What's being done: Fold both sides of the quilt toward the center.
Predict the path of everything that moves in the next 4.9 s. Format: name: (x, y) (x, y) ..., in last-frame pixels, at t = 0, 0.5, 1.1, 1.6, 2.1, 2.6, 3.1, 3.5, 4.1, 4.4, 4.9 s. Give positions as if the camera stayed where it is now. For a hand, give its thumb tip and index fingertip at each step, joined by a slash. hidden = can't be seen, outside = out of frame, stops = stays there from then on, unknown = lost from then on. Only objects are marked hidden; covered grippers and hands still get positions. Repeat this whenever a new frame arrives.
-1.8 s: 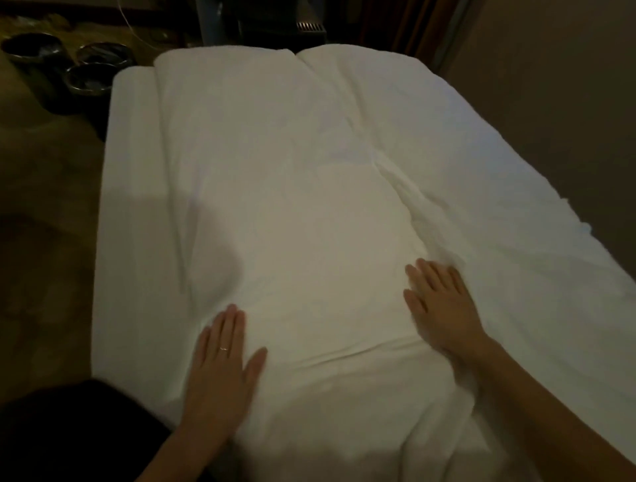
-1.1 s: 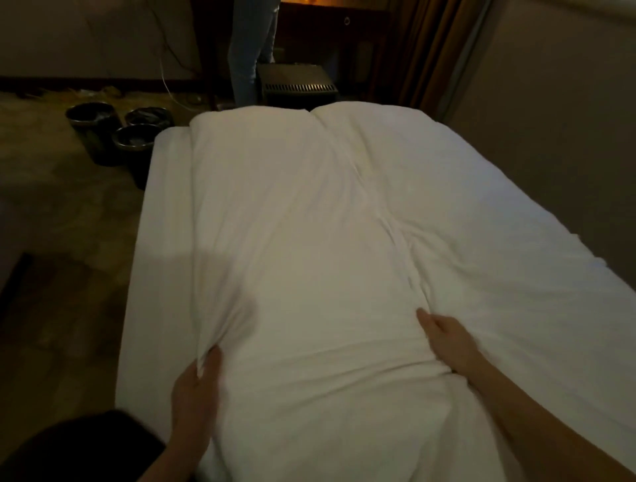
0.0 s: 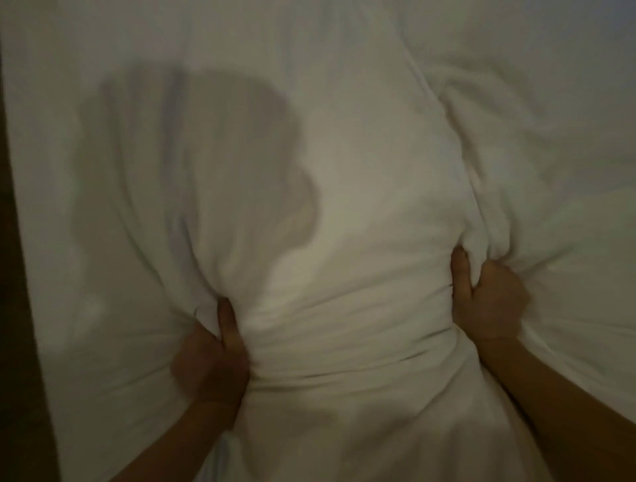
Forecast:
white quilt: (397, 248) (482, 368) outside outside (485, 395) outside outside outside outside outside hidden
left hand: (224, 297)/(222, 334) outside outside outside outside outside outside outside outside unknown
right hand: (461, 253)/(472, 287) (524, 372)/(538, 362) (505, 441)/(524, 381) outside/(430, 416) (496, 437)/(526, 373) outside outside outside unknown

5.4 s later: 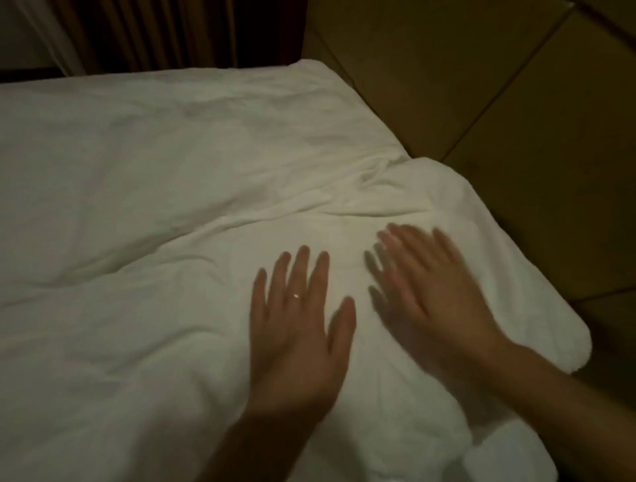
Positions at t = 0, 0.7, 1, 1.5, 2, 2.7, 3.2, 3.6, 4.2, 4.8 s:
white quilt: (219, 258) (153, 331) (163, 365) (219, 344) (223, 312) (321, 258) (314, 198) (335, 223) (330, 224) (337, 230)
left hand: (339, 304)/(318, 262) outside/(299, 456) outside outside/(328, 467) unknown
right hand: (389, 274)/(378, 244) (421, 393)/(440, 351) (441, 426)/(412, 400) (544, 371)/(494, 350) (564, 416)/(584, 411) (468, 306)/(462, 275) (475, 251)/(479, 242) (390, 214)/(404, 228) (393, 227)/(418, 227) (394, 230)/(413, 212)

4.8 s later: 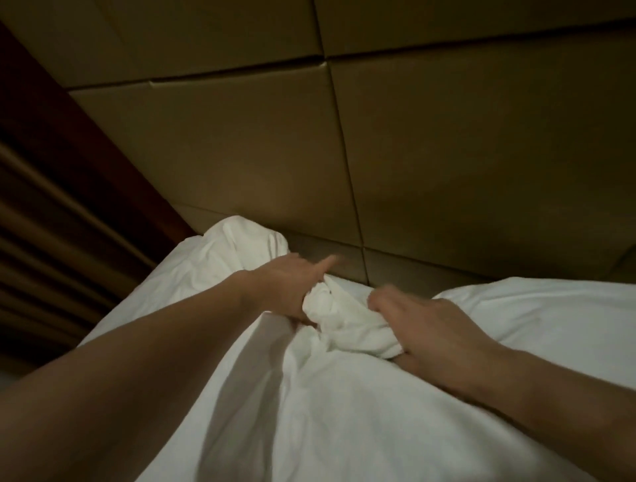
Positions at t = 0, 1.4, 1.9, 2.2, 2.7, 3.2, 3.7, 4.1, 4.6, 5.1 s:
left hand: (327, 324)/(331, 279) outside unknown

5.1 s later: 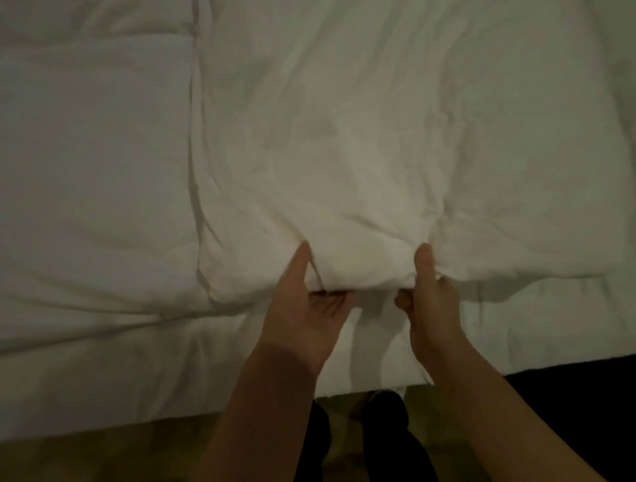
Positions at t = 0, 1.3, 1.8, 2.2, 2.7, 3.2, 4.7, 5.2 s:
white quilt: (298, 129) (324, 87) (270, 71) (281, 58) (298, 67) (324, 16) outside outside
left hand: (310, 242)/(325, 250) (340, 216)/(337, 177) (356, 171)/(351, 125) (300, 179)/(266, 149) (300, 171)/(265, 149) (332, 52)/(328, 15) outside outside
right hand: (428, 241)/(407, 259) (373, 222)/(366, 190) (370, 183)/(372, 141) (427, 160)/(432, 129) (411, 155)/(413, 128) (412, 36)/(409, 9) outside outside

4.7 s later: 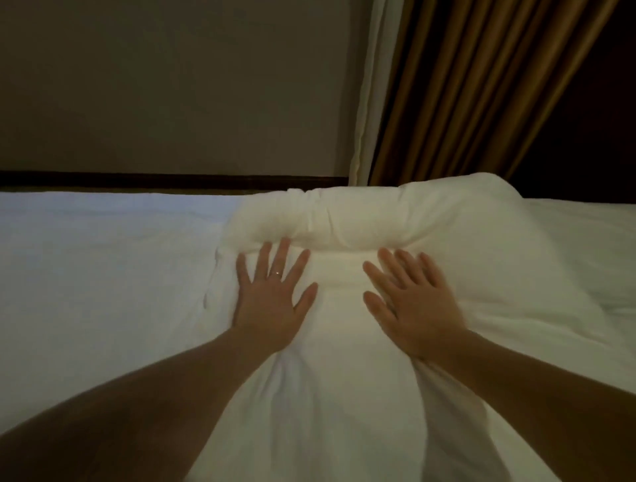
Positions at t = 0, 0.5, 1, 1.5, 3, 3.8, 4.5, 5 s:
white quilt: (308, 338) (310, 337) (328, 312) (328, 302) (295, 385) outside outside outside
left hand: (310, 283)/(301, 251) (360, 233)/(356, 199) (316, 234)/(309, 219) (314, 228)/(312, 219) outside/(323, 447) unknown
right hand: (372, 293)/(369, 260) (353, 234)/(359, 208) (390, 235)/(392, 218) (399, 228)/(395, 214) outside/(473, 435) outside unknown

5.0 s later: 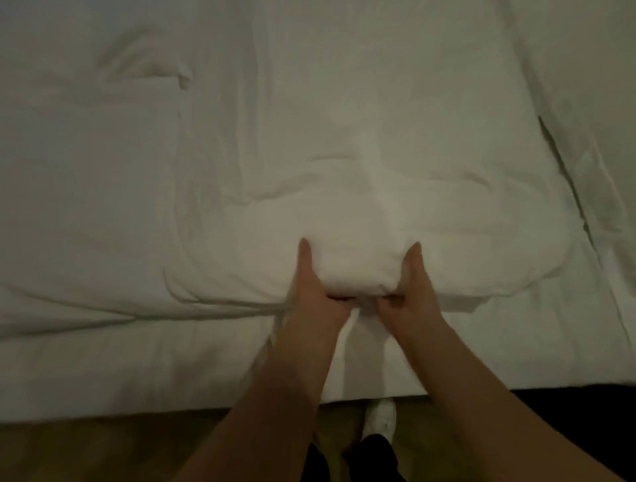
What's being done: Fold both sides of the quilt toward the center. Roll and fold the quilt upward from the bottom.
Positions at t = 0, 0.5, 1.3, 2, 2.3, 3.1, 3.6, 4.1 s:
white quilt: (268, 139) (258, 133) (146, 135) outside stops
left hand: (312, 234)/(343, 244) (297, 266)/(291, 268) (82, 273)/(118, 269) outside unknown
right hand: (409, 242)/(383, 245) (377, 256)/(371, 256) (180, 276)/(205, 273) (15, 334)/(82, 318) unknown

